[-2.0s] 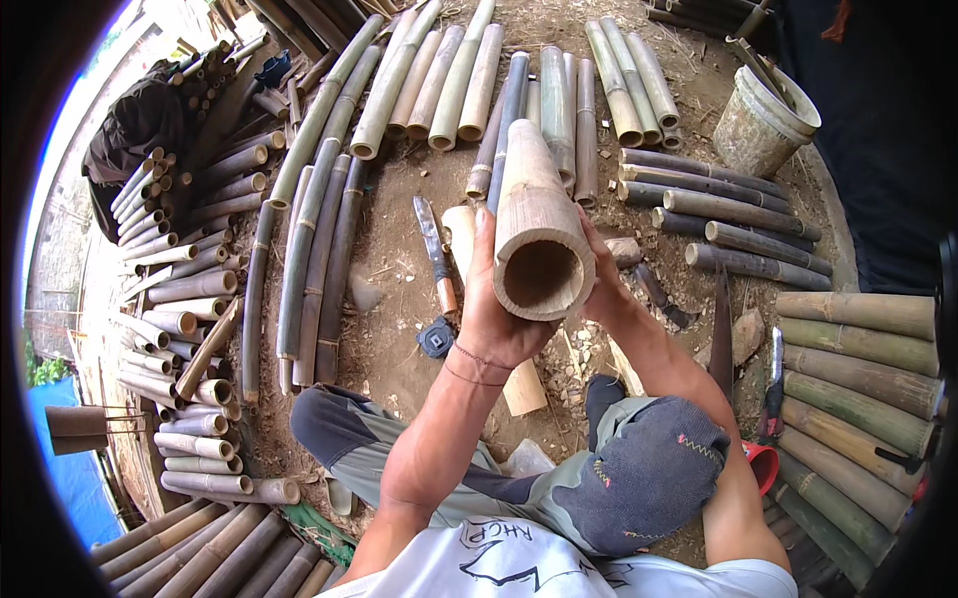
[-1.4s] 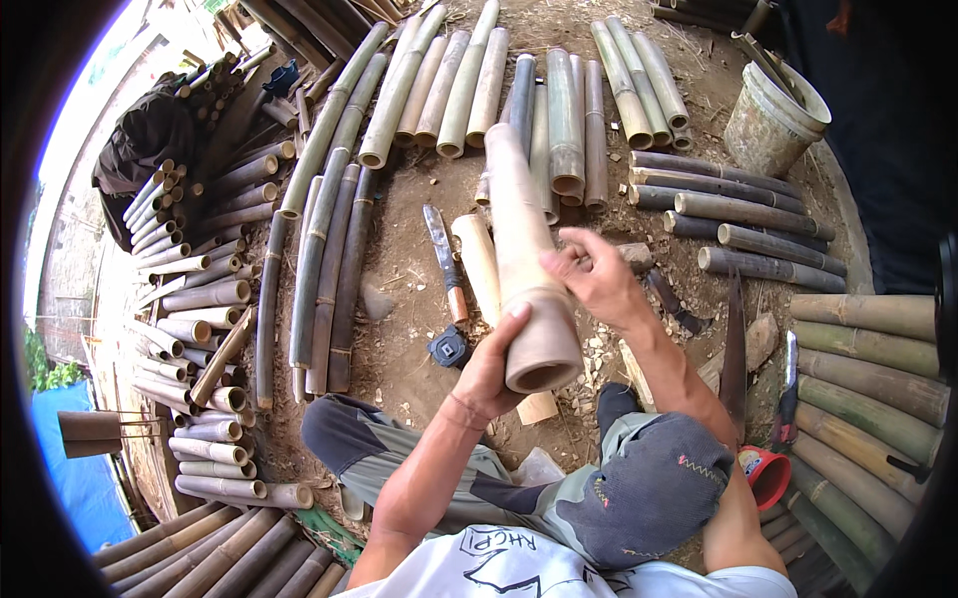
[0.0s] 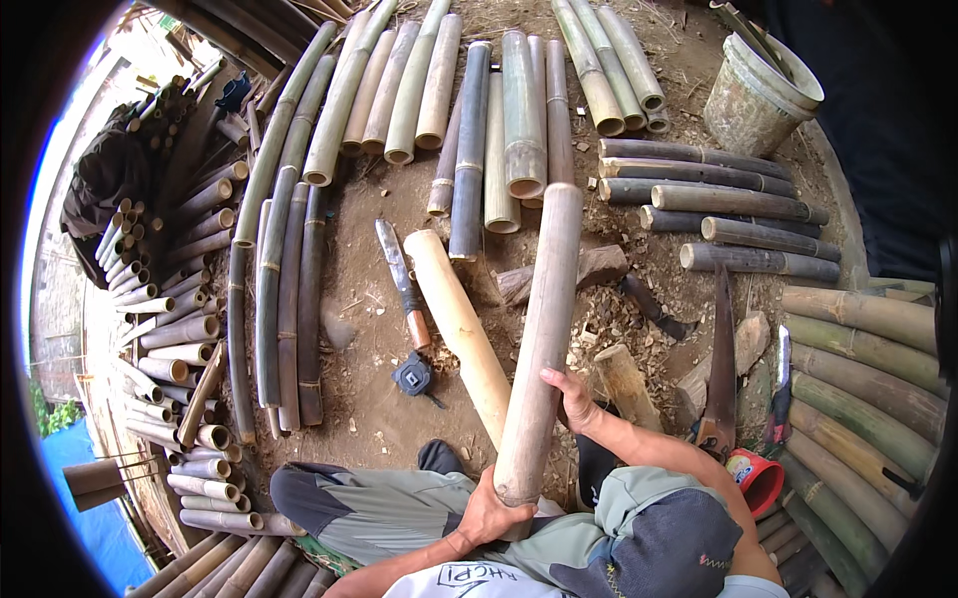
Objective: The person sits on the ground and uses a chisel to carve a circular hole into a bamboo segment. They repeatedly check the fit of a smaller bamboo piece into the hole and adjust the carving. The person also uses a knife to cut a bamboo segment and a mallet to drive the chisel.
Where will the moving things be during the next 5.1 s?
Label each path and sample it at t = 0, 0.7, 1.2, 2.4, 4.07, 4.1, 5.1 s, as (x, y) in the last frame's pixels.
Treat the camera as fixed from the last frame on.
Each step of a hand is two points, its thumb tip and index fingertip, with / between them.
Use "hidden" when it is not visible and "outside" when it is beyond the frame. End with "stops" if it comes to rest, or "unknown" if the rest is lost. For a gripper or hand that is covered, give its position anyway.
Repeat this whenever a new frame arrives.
thick greyish-tan bamboo segment: (540, 344) (571, 313) (561, 313) stops
yellow bamboo tube with two holes: (461, 332) (461, 332) (461, 332) (506, 322) (505, 358) (503, 357) (522, 350)
small dark curved knife: (654, 308) (654, 308) (654, 308) (654, 308) (755, 403) (756, 402) (594, 410)
wooden support block: (576, 271) (576, 271) (576, 271) (590, 240) (582, 263) stops
left hand: (537, 507)/(505, 466) (531, 348)/(508, 308) (500, 272)/(512, 233) (525, 379)/(477, 353) (534, 402)/(484, 371) (535, 402)/(485, 370) (546, 409)/(497, 376)
right hand: (546, 371)/(534, 359) (557, 343)/(578, 309) (542, 355)/(583, 318) (606, 278)/(615, 234) (754, 405)/(745, 386) (756, 405)/(748, 386) (597, 416)/(593, 400)

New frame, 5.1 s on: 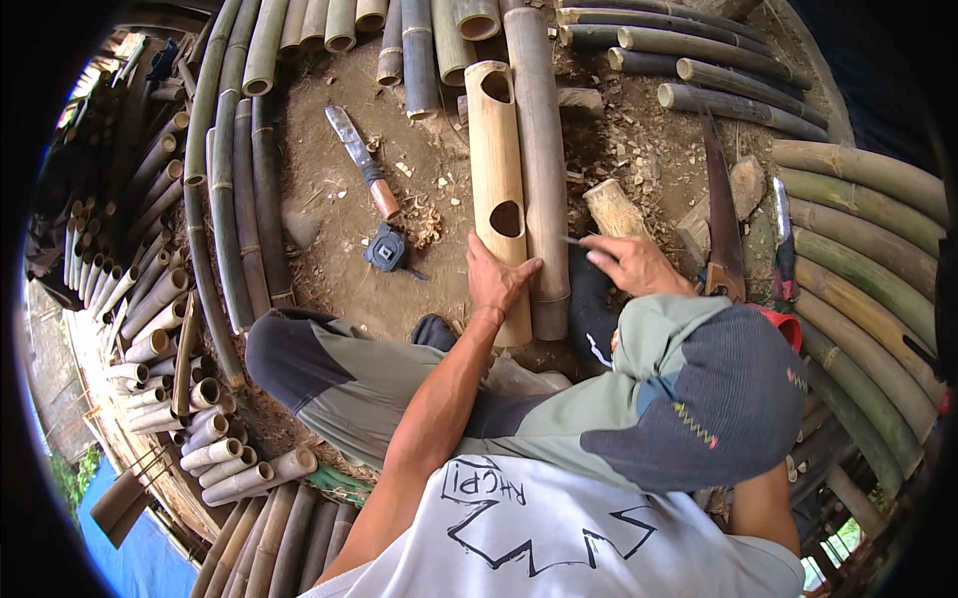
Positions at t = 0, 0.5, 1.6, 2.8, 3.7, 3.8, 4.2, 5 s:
thick greyish-tan bamboo segment: (543, 172) (543, 172) (543, 172) (543, 172) (538, 154) (537, 168) (566, 193) (540, 137)
yellow bamboo tube with two holes: (498, 194) (495, 191) (495, 190) (497, 181) outside stops
small dark curved knife: (591, 245) (576, 248) (572, 87) (666, 120) (658, 167) stops
left hand: (536, 262)/(476, 234) (535, 268)/(468, 233) (540, 284)/(470, 256) (533, 274)/(472, 247) (573, 219)/(521, 199) (570, 235)/(524, 221) (581, 255)/(534, 247) (394, 181)/(385, 196)
right hand: (595, 254)/(588, 238) (580, 255)/(575, 245) (569, 93)/(555, 83) (660, 132)/(664, 111) (648, 313)/(669, 288) (647, 335)/(665, 312) (665, 344)/(682, 321) (545, 146)/(550, 117)

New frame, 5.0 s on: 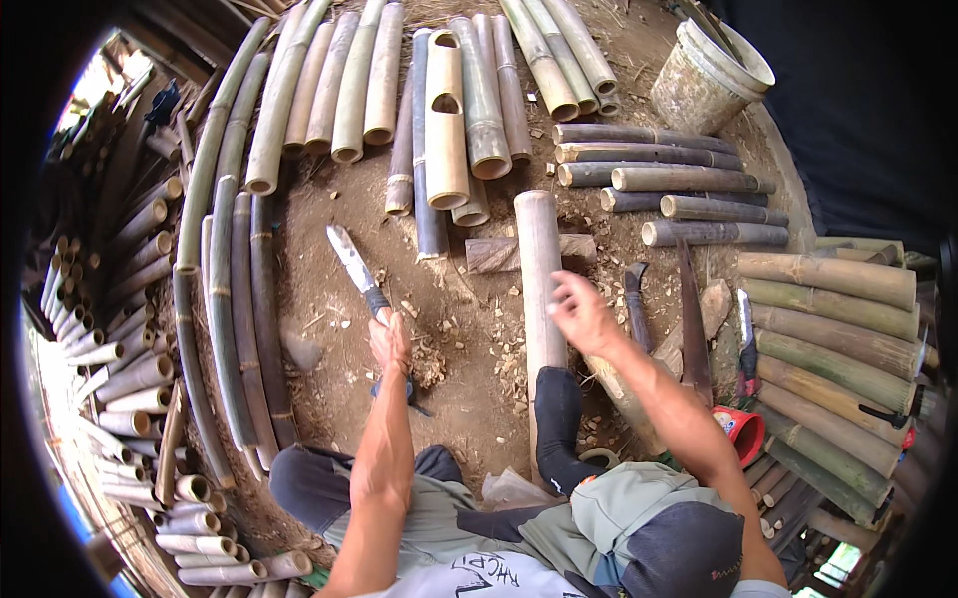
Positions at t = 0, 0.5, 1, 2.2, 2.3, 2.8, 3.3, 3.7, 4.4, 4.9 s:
machete with wooden handle: (362, 280) (705, 278) hidden (605, 275) (606, 272) (619, 265) (647, 237) (647, 237) (616, 261) (682, 255)
slim tan bamboo pole: (488, 72) (488, 72) (488, 72) (488, 72) (505, 66) (530, 74) (580, 152) (542, 133) (435, 127) (536, 228)
left hand: (403, 313)/(391, 324) (535, 357)/(532, 346) (488, 329)/(475, 333) (521, 172)/(518, 149) (516, 164)/(510, 154) (526, 146)/(509, 148) (512, 277)/(511, 222) (521, 227)/(499, 142) (497, 252)/(452, 216) (556, 334)/(443, 225)
right hand: (556, 307)/(560, 276) (634, 341)/(627, 323) (747, 438)/(750, 433) (600, 331)/(619, 312) (599, 334)/(617, 314) (606, 341)/(620, 319) (610, 240)/(562, 253) (629, 245)/(618, 236) (613, 311)/(630, 288) (669, 324)/(668, 302)

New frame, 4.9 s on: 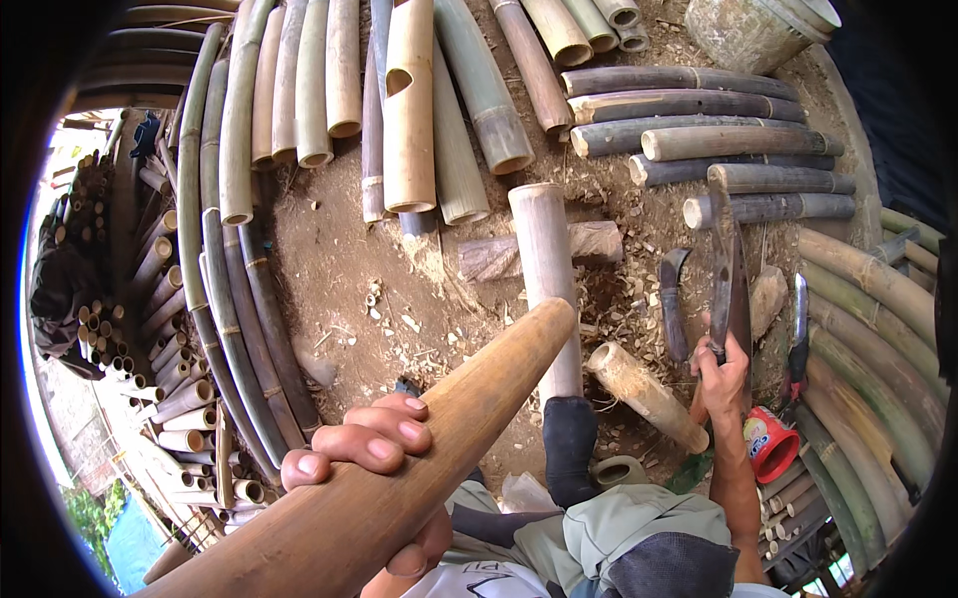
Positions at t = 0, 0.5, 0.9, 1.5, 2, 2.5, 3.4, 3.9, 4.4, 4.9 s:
machete with wooden handle: (721, 292) (715, 353) (674, 334) (658, 317) (427, 230) (462, 296) (466, 297) (466, 298) (462, 300) (457, 298)
frayed bamboo mallet: (647, 396) (647, 396) (647, 396) (647, 396) (641, 388) (680, 366) (676, 248) (765, 217) (568, 289) (576, 286)
slim tan bamboo pole: (404, 463) (390, 470) (370, 494) (328, 98) (345, 139) stops
left hand: (429, 586)/(300, 456) (432, 585)/(299, 442) (443, 510)/(336, 386) (346, 135)/(323, 124) (455, 285)/(450, 272) (456, 301)/(420, 300) (457, 305)/(424, 303) (468, 303)/(434, 301) (469, 301)/(431, 306) (467, 308)/(428, 313)
right hand: (702, 347)/(704, 316) (709, 352)/(711, 342) (699, 334)/(709, 326) (660, 375)/(695, 314) (646, 421)/(677, 381) (678, 425)/(698, 378) (663, 376)/(697, 264) (690, 272)/(740, 186) (630, 319)/(655, 231) (626, 352)/(635, 275)

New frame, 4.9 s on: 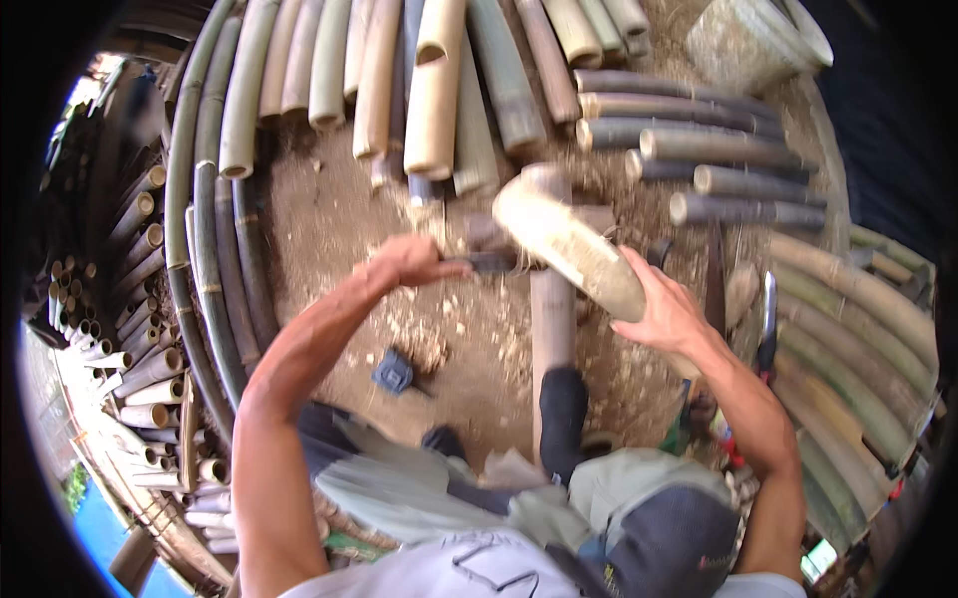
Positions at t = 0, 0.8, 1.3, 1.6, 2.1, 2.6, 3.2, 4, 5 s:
machete with wooden handle: (472, 263) (494, 226) (474, 339) (472, 339) (470, 339) (467, 324) (469, 315) (473, 314) (468, 306)
frayed bamboo mallet: (584, 262) (749, 231) (712, 266) (699, 264) (684, 268) (597, 364) (623, 330) (542, 458) (589, 373)
left hand: (466, 282)/(425, 286) (477, 230)/(432, 208) (443, 357)/(430, 346) (441, 356)/(431, 345) (441, 351)/(430, 343) (433, 330)/(422, 330) (440, 325)/(426, 325) (445, 321)/(430, 318) (433, 320)/(421, 321)
right hand: (622, 328)/(633, 259) (721, 283)/(746, 238) (688, 339)/(707, 282) (681, 342)/(699, 277) (671, 350)/(689, 281) (625, 355)/(603, 335) (633, 372)/(618, 348) (611, 429)/(597, 390) (617, 402)/(615, 358)

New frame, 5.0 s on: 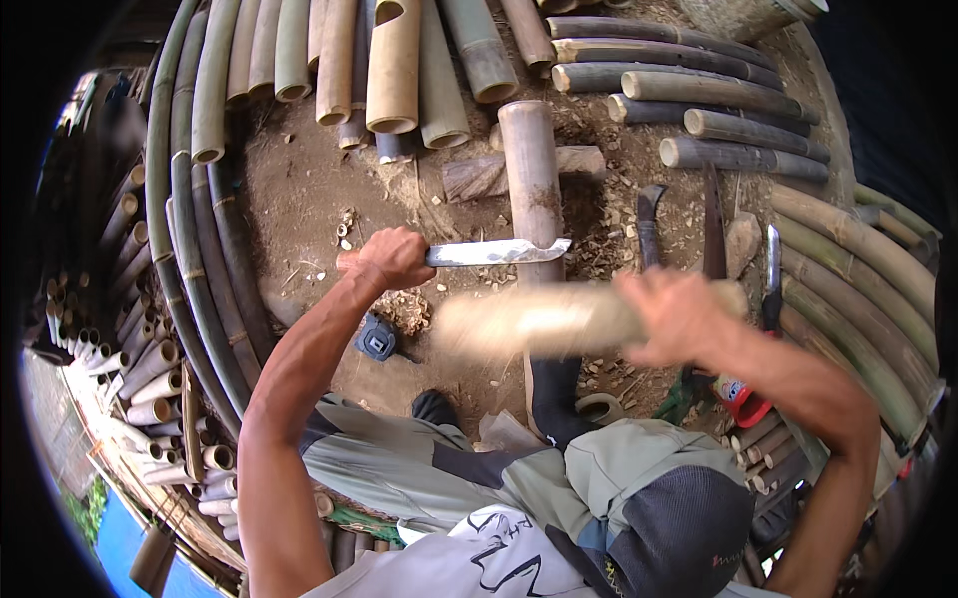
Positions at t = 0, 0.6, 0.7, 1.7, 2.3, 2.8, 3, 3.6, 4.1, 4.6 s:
machete with wooden handle: (457, 254) (457, 248) (460, 251) (467, 243) (472, 201) (467, 198) (464, 200) (466, 203) (465, 211) (465, 286)
frayed bamboo mallet: (584, 318) (620, 262) (607, 283) (731, 274) (719, 226) (664, 148) (627, 130) (764, 109) (657, 126) (755, 149)
left hand: (420, 271)/(408, 273) (428, 267)/(415, 266) (428, 264)/(415, 263) (447, 256)/(424, 229) (442, 210)/(403, 221) (439, 205)/(403, 212) (436, 206)/(401, 215) (446, 210)/(406, 222) (449, 218)/(406, 228) (425, 287)/(417, 266)
right hand: (618, 351)/(614, 302) (654, 299)/(654, 248) (641, 323)/(639, 270) (706, 364)/(719, 303) (717, 317)/(716, 258) (642, 245)/(686, 166) (650, 205)/(673, 124) (710, 121)/(743, 80) (637, 210)/(664, 140) (722, 208)/(755, 157)

